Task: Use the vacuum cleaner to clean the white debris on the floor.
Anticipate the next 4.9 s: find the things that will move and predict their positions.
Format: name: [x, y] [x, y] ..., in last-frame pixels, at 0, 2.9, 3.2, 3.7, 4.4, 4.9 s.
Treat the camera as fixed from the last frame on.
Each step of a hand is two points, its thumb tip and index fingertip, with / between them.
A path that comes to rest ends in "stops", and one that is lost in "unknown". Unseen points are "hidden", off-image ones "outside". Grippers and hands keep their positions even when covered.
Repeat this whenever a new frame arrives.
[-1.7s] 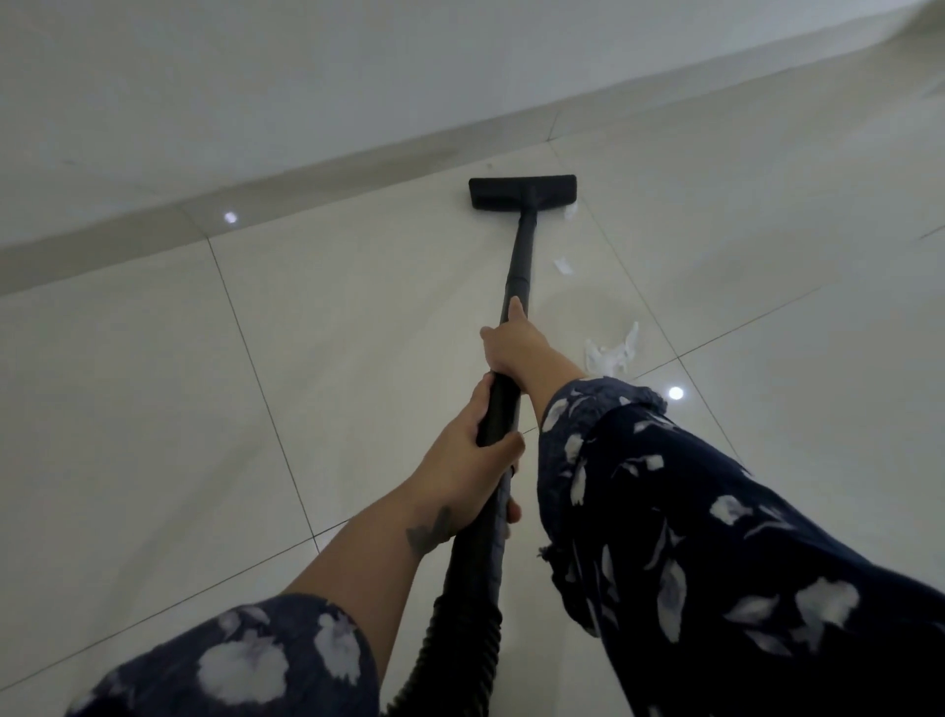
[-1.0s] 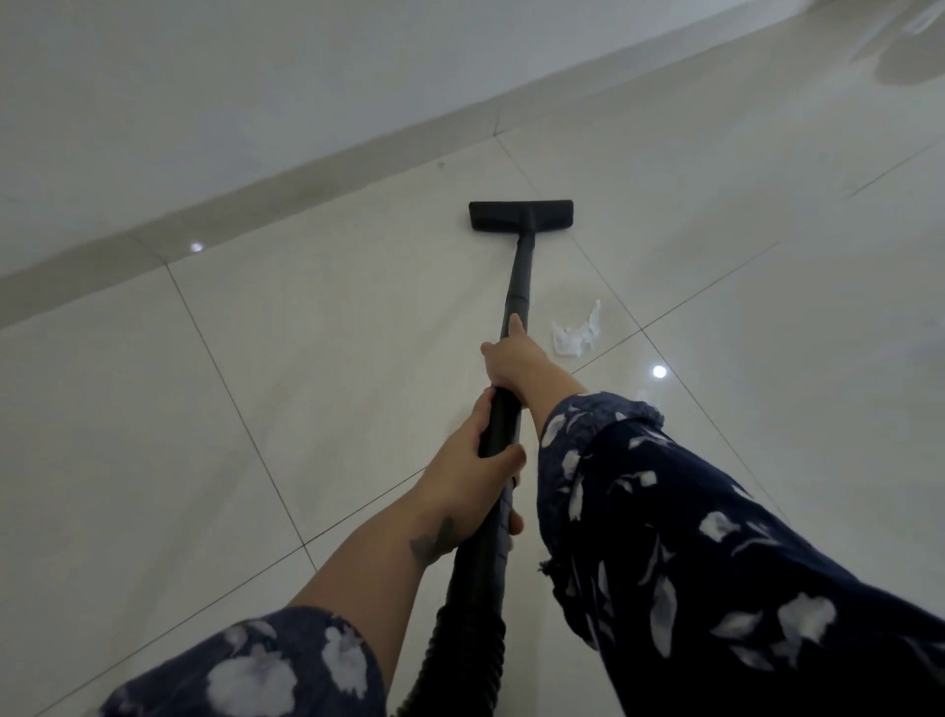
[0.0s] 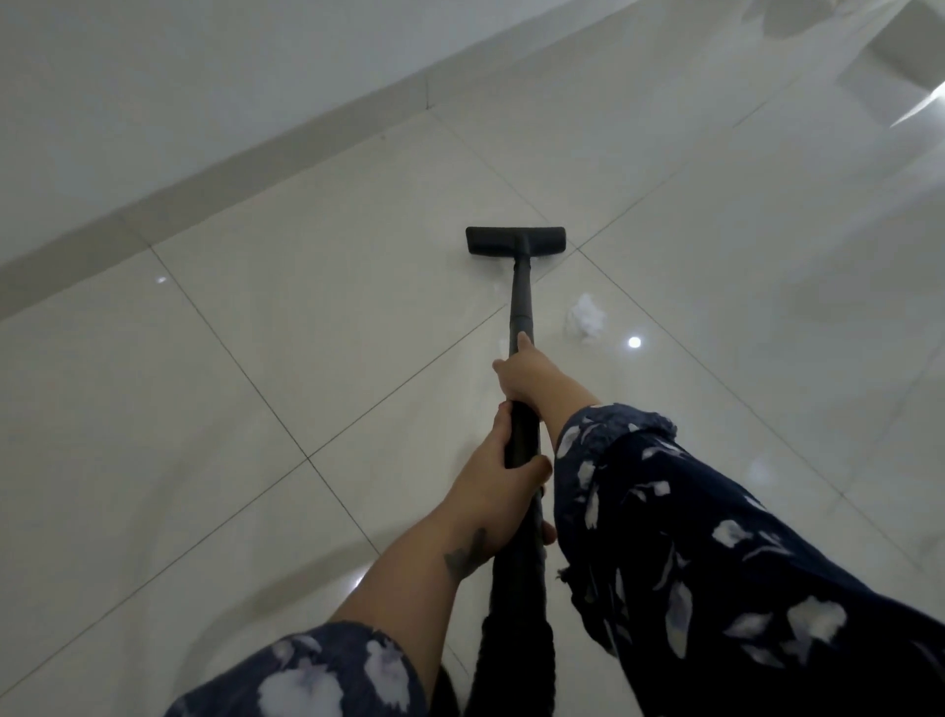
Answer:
black vacuum tube with floor nozzle and hose: [523, 384] outside [651, 695] [653, 586] [563, 497] [472, 467]
left hand: [550, 454]/[534, 390] outside outside outside/[669, 630] [613, 613]/[567, 523] [499, 562]/[465, 480]
right hand: [504, 363]/[519, 334] outside/[589, 674] [613, 649]/[633, 590] [609, 559]/[626, 510] [536, 481]/[548, 440] [462, 453]/[460, 425]

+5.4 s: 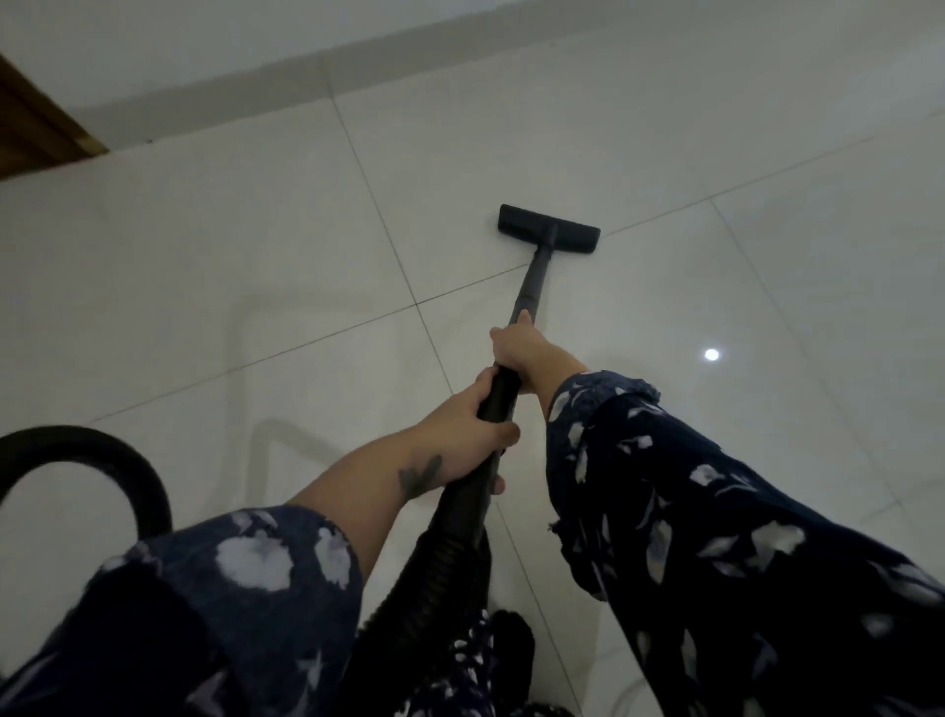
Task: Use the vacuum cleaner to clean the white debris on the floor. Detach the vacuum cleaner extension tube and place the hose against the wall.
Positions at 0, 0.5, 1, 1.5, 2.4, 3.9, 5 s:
black vacuum tube with floor nozzle and hose: [506, 381] [325, 530] outside outside outside outside outside
left hand: [512, 431]/[516, 373] [254, 702]/[280, 499] outside unknown
right hand: [501, 346]/[506, 351] [361, 462]/[355, 444] outside/[69, 501] outside outside outside outside

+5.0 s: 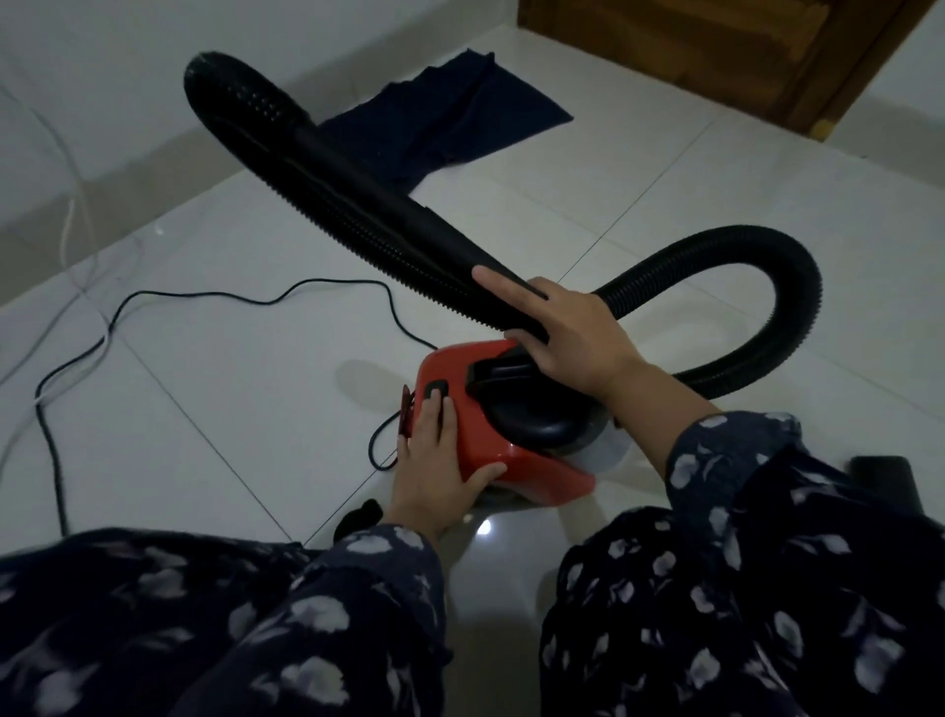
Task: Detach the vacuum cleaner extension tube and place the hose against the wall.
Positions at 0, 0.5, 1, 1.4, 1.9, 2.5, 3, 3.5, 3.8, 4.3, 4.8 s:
black vacuum tube with floor nozzle and hose: [472, 281] [468, 260] [463, 256] [483, 217] [654, 17] outside outside outside outside outside outside
red and black vacuum cleaner body: [509, 418] [509, 418] [509, 418] [518, 421] [497, 387] [332, 56] outside outside outside outside [458, 30]
left hand: [504, 455]/[443, 387] [500, 452]/[438, 383] [503, 436]/[444, 376] [549, 374]/[552, 332] [560, 300]/[580, 267] outside outside outside outside outside outside
right hand: [507, 326]/[482, 258] [497, 316]/[478, 235] [493, 310]/[474, 229] [512, 279]/[500, 194] [625, 54]/outside unknown

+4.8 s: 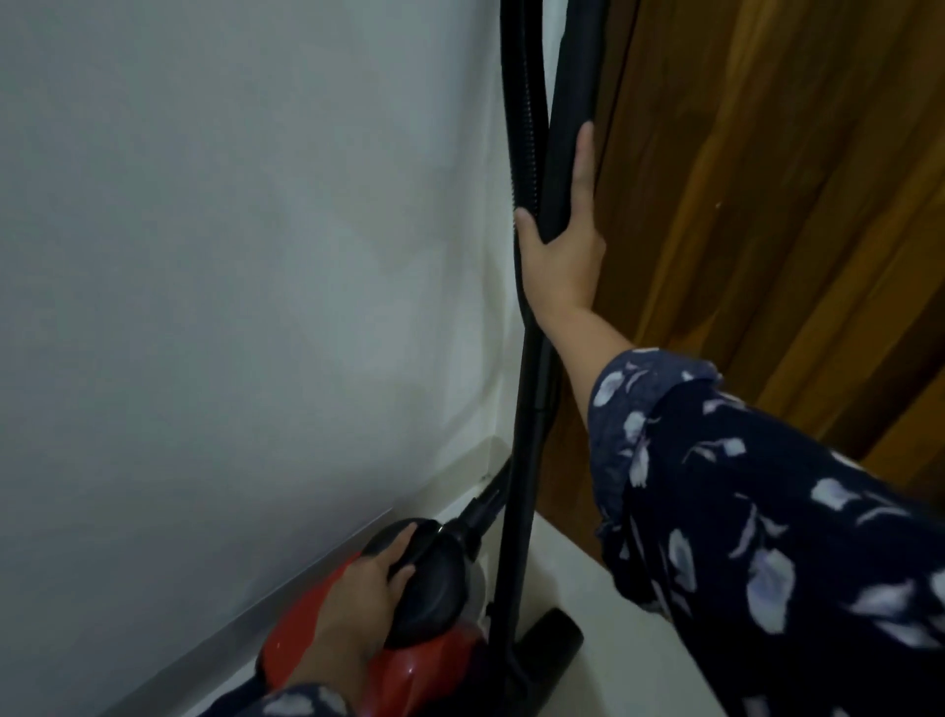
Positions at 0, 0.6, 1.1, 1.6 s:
black vacuum tube with floor nozzle and hose: [548, 244] [547, 272] [564, 269] [571, 285]
red and black vacuum cleaner body: [381, 621] [377, 606] [381, 611] [387, 596]
left hand: [413, 562]/[417, 511] [406, 547]/[401, 498] [405, 552]/[404, 502] [413, 534]/[414, 495]
right hand: [526, 212]/[595, 132] [525, 244]/[581, 176] [556, 260]/[605, 170] [549, 263]/[609, 196]

